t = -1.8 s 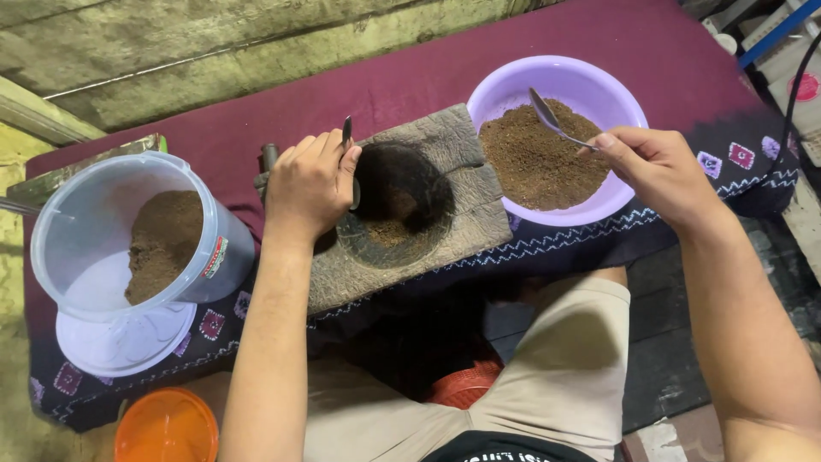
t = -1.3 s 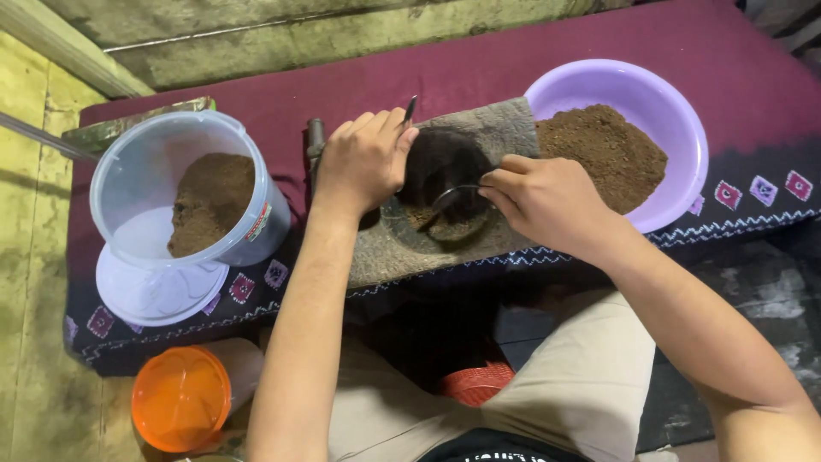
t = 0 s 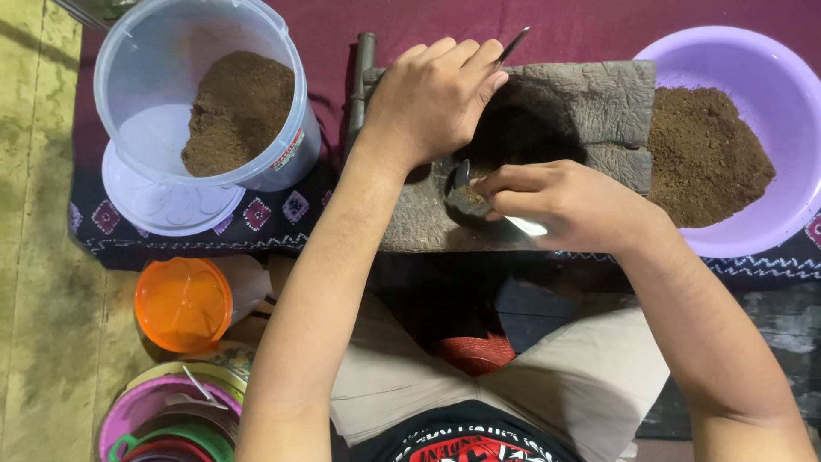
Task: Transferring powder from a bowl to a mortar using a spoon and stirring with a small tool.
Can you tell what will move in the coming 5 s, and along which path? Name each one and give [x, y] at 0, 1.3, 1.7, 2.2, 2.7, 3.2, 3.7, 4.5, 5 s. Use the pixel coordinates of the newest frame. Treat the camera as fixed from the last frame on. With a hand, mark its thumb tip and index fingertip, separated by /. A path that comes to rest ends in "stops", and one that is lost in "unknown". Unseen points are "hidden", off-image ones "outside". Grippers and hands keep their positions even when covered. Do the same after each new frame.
metal spoon: [494, 205] [508, 197] [520, 167] [515, 164] [530, 143] [524, 148] [525, 148] [540, 121] [542, 121]
right hand: [496, 229]/[492, 216] [532, 193]/[500, 197] [522, 165]/[503, 170] [535, 164]/[503, 170] [539, 129]/[535, 146] [523, 147]/[507, 141] [543, 151]/[502, 140] [535, 112]/[532, 119] [540, 108]/[533, 113]

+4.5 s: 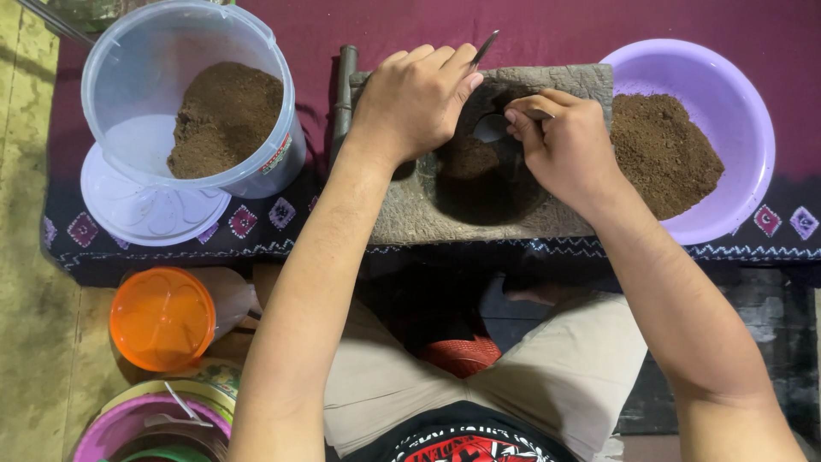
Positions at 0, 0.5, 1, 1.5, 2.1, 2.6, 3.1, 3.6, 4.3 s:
metal spoon: [516, 119] [517, 119] [509, 128] [508, 140] [513, 159] [503, 174] [496, 194] [493, 189] [510, 179]
right hand: [510, 111]/[508, 118] [515, 107]/[509, 112] [508, 121]/[499, 125] [512, 136]/[493, 135] [499, 143]/[494, 137] [472, 166]/[462, 142] [463, 189]/[468, 171] [466, 180]/[459, 181] [478, 167]/[476, 159]

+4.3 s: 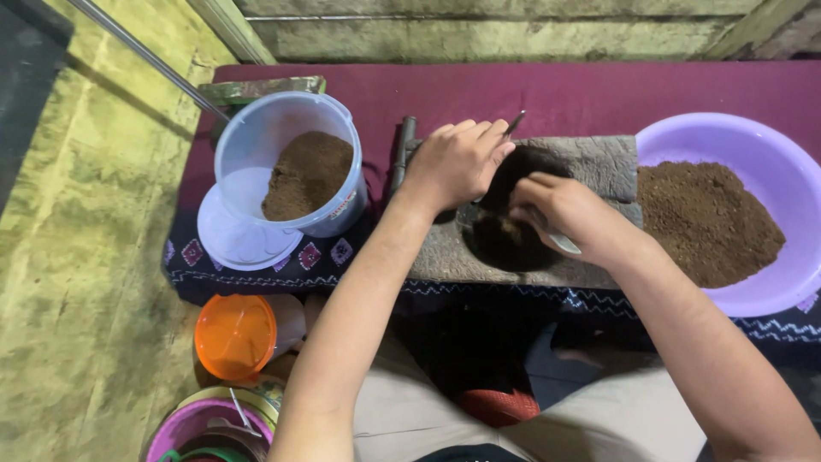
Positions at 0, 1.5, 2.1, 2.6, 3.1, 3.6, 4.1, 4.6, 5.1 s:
metal spoon: [545, 228] [542, 238] [544, 233] [520, 221] [534, 230] [540, 230] [539, 225] [539, 231] [533, 228]
right hand: [516, 217]/[515, 210] [546, 225]/[540, 221] [533, 223]/[531, 217] [504, 216]/[498, 214] [515, 231]/[514, 232] [515, 220]/[514, 219] [519, 218]/[518, 217] [524, 225]/[521, 223] [527, 224]/[523, 228]

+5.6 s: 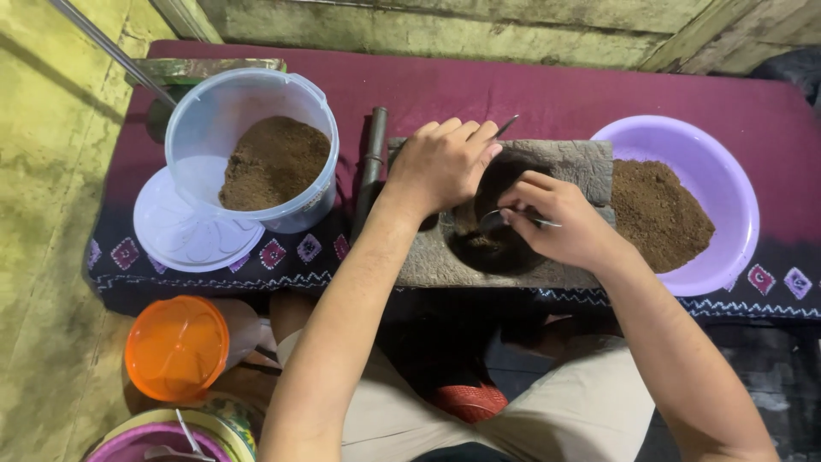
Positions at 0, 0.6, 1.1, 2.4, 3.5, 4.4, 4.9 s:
metal spoon: [520, 221] [534, 220] [529, 228] [557, 238] [570, 209] [506, 249] [503, 243]
thin metal scraping tool: [502, 130] [503, 131] [503, 132] [486, 129] [485, 137] stops
left hand: [497, 152]/[490, 137] [496, 151]/[491, 137] [496, 150]/[490, 138] [491, 152]/[480, 137] [490, 150]/[476, 149] stops
right hand: [506, 217]/[504, 209] [570, 235]/[553, 226] [568, 260]/[551, 238] [578, 247]/[580, 238] [610, 230]/[600, 214] [539, 256]/[535, 263] [539, 277]/[524, 271]

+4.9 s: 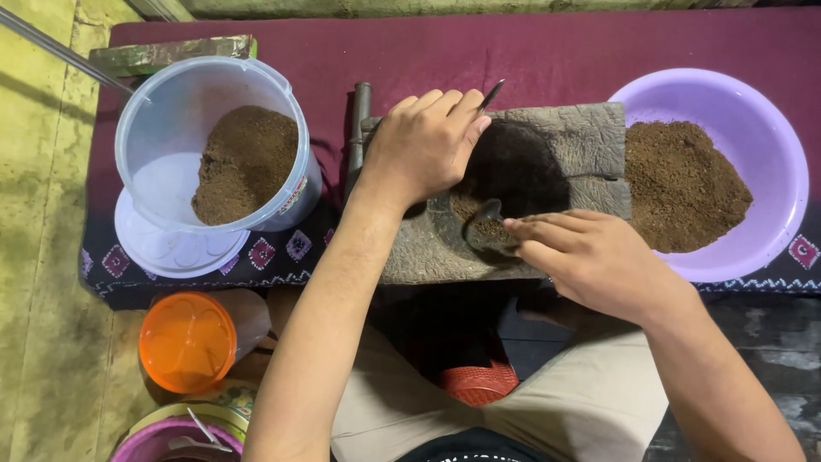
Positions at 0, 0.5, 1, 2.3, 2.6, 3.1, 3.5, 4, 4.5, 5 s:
metal spoon: [505, 222] [500, 180] [507, 204] [521, 198] [502, 164] [467, 190] [485, 223] [624, 87] [512, 32] [509, 34]
thin metal scraping tool: [488, 99] [490, 99] [498, 96] [498, 91] [497, 94] [494, 91] [496, 87] [498, 97] [484, 111] [499, 179]
wooden block mortar: [500, 195] [500, 196] [502, 194] [504, 191] [502, 192] [497, 191] [502, 188] [501, 192] [492, 190] [484, 190]
left hand: [486, 120]/[476, 111] [486, 122]/[481, 105] [489, 119]/[485, 101] [488, 118]/[484, 100] [486, 116]/[484, 101] [484, 114]/[480, 103] [487, 111]/[483, 101] [490, 120]/[486, 107] [488, 123]/[471, 122] [497, 169]/[485, 172]
right hand: [546, 259]/[528, 253] [538, 220]/[498, 199] [544, 236]/[514, 218] [550, 231]/[528, 219] [520, 198]/[506, 169] [474, 240]/[461, 209] [529, 255]/[490, 241] outside/[626, 25] [518, 43]/[516, 31] [521, 44]/[513, 35]

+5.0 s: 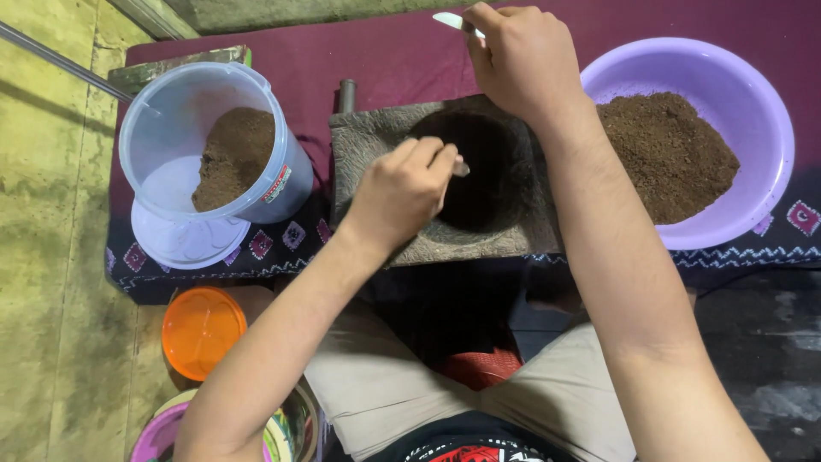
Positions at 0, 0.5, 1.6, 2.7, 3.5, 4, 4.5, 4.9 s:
metal spoon: [464, 27] [467, 29] [463, 33] hidden [547, 274] [550, 268] [551, 265] [558, 267]
thin metal scraping tool: [459, 167] [423, 219] [426, 195] [404, 195] [407, 192] [428, 169] [423, 185] [423, 164]
left hand: [456, 157]/[445, 160] [421, 206]/[440, 194] [405, 226]/[435, 197] [418, 189]/[417, 182] [422, 187]/[421, 176] [423, 174]/[436, 168] [417, 195]/[415, 203] [414, 187]/[413, 191]
right hand: [477, 36]/[469, 28] [474, 36]/[467, 26] [472, 37]/[464, 31] [565, 121]/[569, 118] [504, 243]/[526, 212] [513, 238]/[523, 209] stops

